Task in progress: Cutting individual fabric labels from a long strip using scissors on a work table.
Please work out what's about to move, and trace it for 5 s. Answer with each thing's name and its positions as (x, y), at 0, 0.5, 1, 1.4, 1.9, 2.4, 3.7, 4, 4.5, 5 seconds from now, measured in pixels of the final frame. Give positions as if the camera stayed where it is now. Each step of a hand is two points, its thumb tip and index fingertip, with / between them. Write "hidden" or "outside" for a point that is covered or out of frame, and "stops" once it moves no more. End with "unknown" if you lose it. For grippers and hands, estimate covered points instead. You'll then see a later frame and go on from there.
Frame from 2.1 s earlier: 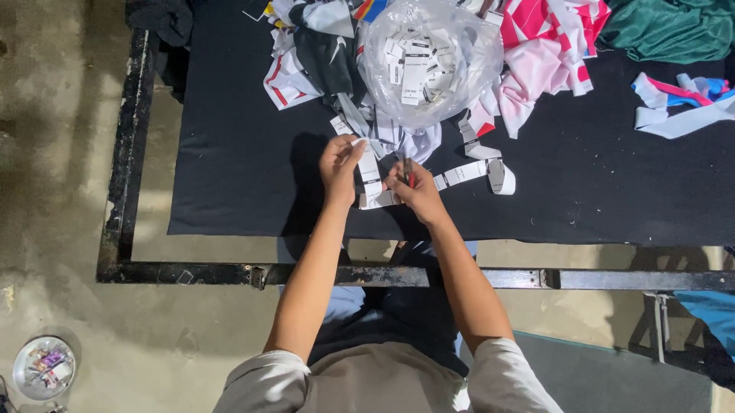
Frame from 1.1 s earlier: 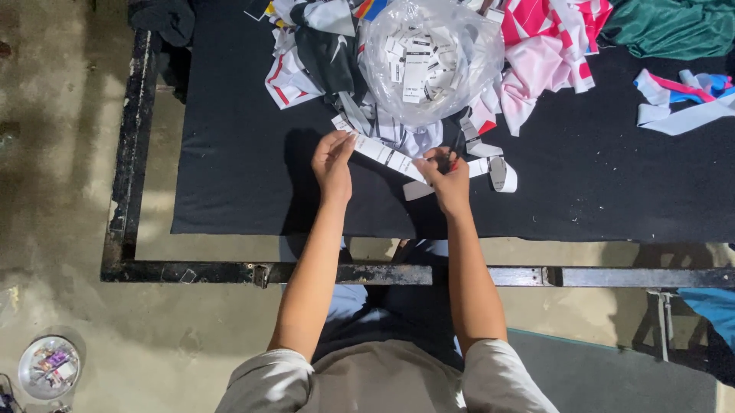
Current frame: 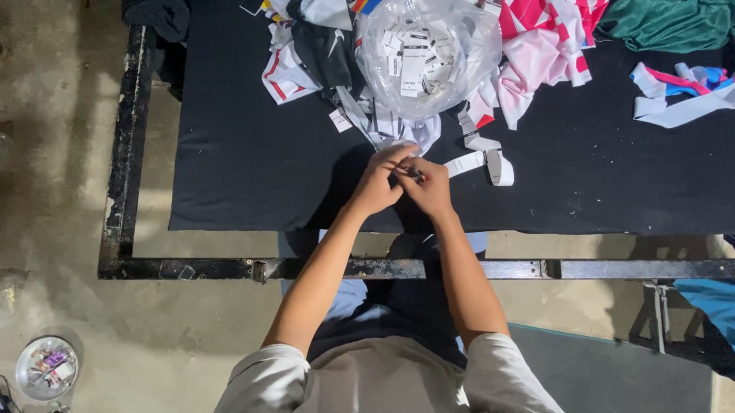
red-handled thread snips: (411, 172) (480, 157) (404, 163) (391, 181) (418, 165) (458, 154) (422, 155) (423, 148) (409, 156) (408, 157)
long white label strip: (457, 166) (441, 165) (440, 150) (441, 150) (444, 152) (436, 146) (457, 151) (454, 149) (450, 149) (447, 148)
left hand: (405, 178)/(418, 147) (384, 153)/(385, 145) (382, 149)/(377, 138) (373, 148)/(372, 133) (387, 162)/(385, 141) (391, 163)/(389, 148) (385, 153)/(380, 133) (379, 148)/(375, 130) (384, 153)/(383, 135) (389, 157)/(387, 139)
right hand: (393, 172)/(399, 169) (470, 147)/(464, 145) (409, 170)/(397, 152) (389, 177)/(378, 145) (416, 160)/(415, 133) (450, 147)/(452, 124) (421, 154)/(421, 146) (438, 146)/(420, 160) (420, 149)/(417, 169) (413, 150)/(414, 165)

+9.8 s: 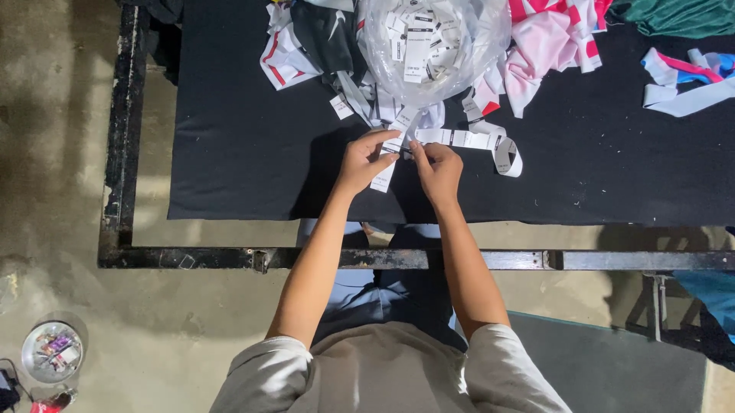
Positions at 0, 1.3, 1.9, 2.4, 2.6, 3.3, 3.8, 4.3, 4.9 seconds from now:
red-handled thread snips: (408, 151) (405, 153) (405, 154) (421, 151) (427, 147) (441, 147) (447, 144) stops
long white label strip: (448, 137) (450, 137) (449, 138) (467, 139) stops
single white fabric label: hidden hidden hidden (384, 164) (392, 166) (398, 147) (404, 140) stops
left hand: (399, 154)/(400, 134) (401, 157)/(404, 136) (401, 158)/(405, 137) (399, 153)/(390, 124) (409, 162)/(403, 133) (397, 141)/(392, 144) (387, 138)/(388, 132) (385, 136)/(385, 130) (381, 136)/(383, 130)
right hand: (412, 143)/(415, 157) (410, 144)/(415, 158) (408, 144)/(415, 158) (431, 134)/(418, 158) (404, 149)/(415, 164) (415, 142)/(421, 150) (421, 140)/(424, 143) stops

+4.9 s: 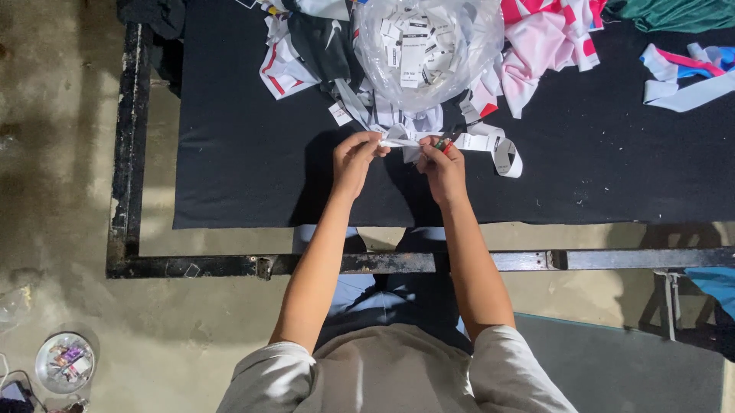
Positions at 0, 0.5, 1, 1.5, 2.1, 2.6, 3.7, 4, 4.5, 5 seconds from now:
red-handled thread snips: (443, 143) (444, 143) (444, 142) (443, 142) (439, 144) (431, 146) (438, 142) (443, 143) (479, 92) (430, 24)
long white label strip: (465, 141) (465, 141) (465, 141) (465, 141) (465, 141) (465, 141) (465, 141) (465, 141) (438, 136) (421, 131)
single white fabric label: (400, 143) (402, 146) (402, 143) (400, 142) (401, 144) (393, 149) (399, 150) (401, 149) (446, 91) hidden
left hand: (378, 141)/(381, 135) (389, 147)/(382, 135) (382, 142)/(374, 131) (381, 141)/(372, 129) (379, 137)/(379, 124) (381, 144)/(370, 121) (385, 141)/(374, 137) (383, 140)/(375, 137) (386, 144)/(379, 139) (385, 145)/(382, 141)
right hand: (423, 144)/(421, 141) (416, 145)/(422, 145) (419, 145)/(427, 135) (418, 145)/(426, 137) (418, 148)/(423, 143) (413, 152)/(417, 158) (420, 149)/(423, 150) (424, 149)/(427, 148) (458, 91)/(462, 92) (434, 46)/(434, 51)

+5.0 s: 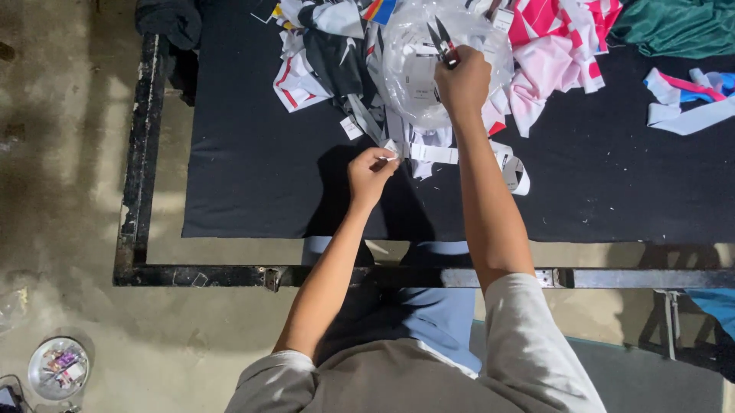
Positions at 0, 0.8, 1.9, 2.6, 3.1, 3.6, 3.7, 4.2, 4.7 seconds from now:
red-handled thread snips: (444, 47) (421, 180) (503, 181) (482, 159) (506, 159) (507, 160) (508, 162) (490, 167) (420, 178)
long white label strip: (442, 155) (457, 159) (444, 162) (440, 144) (438, 155) (438, 162) (439, 163) (438, 176) (459, 165)
left hand: (396, 161)/(394, 158) (400, 160)/(400, 156) (349, 140)/(351, 176) (372, 146)/(360, 129) (356, 137)/(353, 140) (357, 138)/(359, 145) (359, 139)/(362, 147) (363, 140)/(367, 148) (386, 150)/(385, 153)
right hand: (448, 68)/(448, 72) (419, 175)/(412, 150) (494, 163)/(499, 137) (464, 158)/(460, 146) (478, 153)/(478, 159) (482, 149)/(479, 161) (480, 149)/(478, 161) (478, 155)/(491, 143) (405, 177)/(411, 140)

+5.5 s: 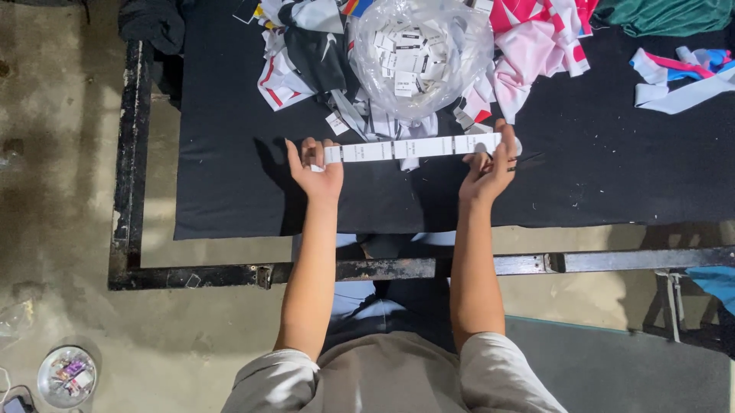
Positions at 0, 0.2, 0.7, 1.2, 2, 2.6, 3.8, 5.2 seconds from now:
red-handled thread snips: (513, 168) (525, 166) (500, 149) (460, 162) (443, 161) (440, 159) (432, 161) (432, 154)
long white label strip: (423, 147) (428, 150) (430, 165) (422, 171) (420, 155) (410, 162) (410, 158) (408, 164)
left hand: (286, 141)/(311, 147) (297, 139)/(324, 145) (369, 148)/(353, 128) (370, 146)/(358, 128) (378, 154)/(380, 142) (403, 176)/(400, 155) (399, 163)/(401, 152) (386, 155)/(385, 140)
right hand: (505, 144)/(511, 127) (514, 146)/(524, 129) (494, 143)/(506, 132) (456, 152)/(475, 129) (417, 157)/(417, 130) (415, 154)/(407, 137) (405, 156)/(410, 146) (423, 155)/(436, 145)

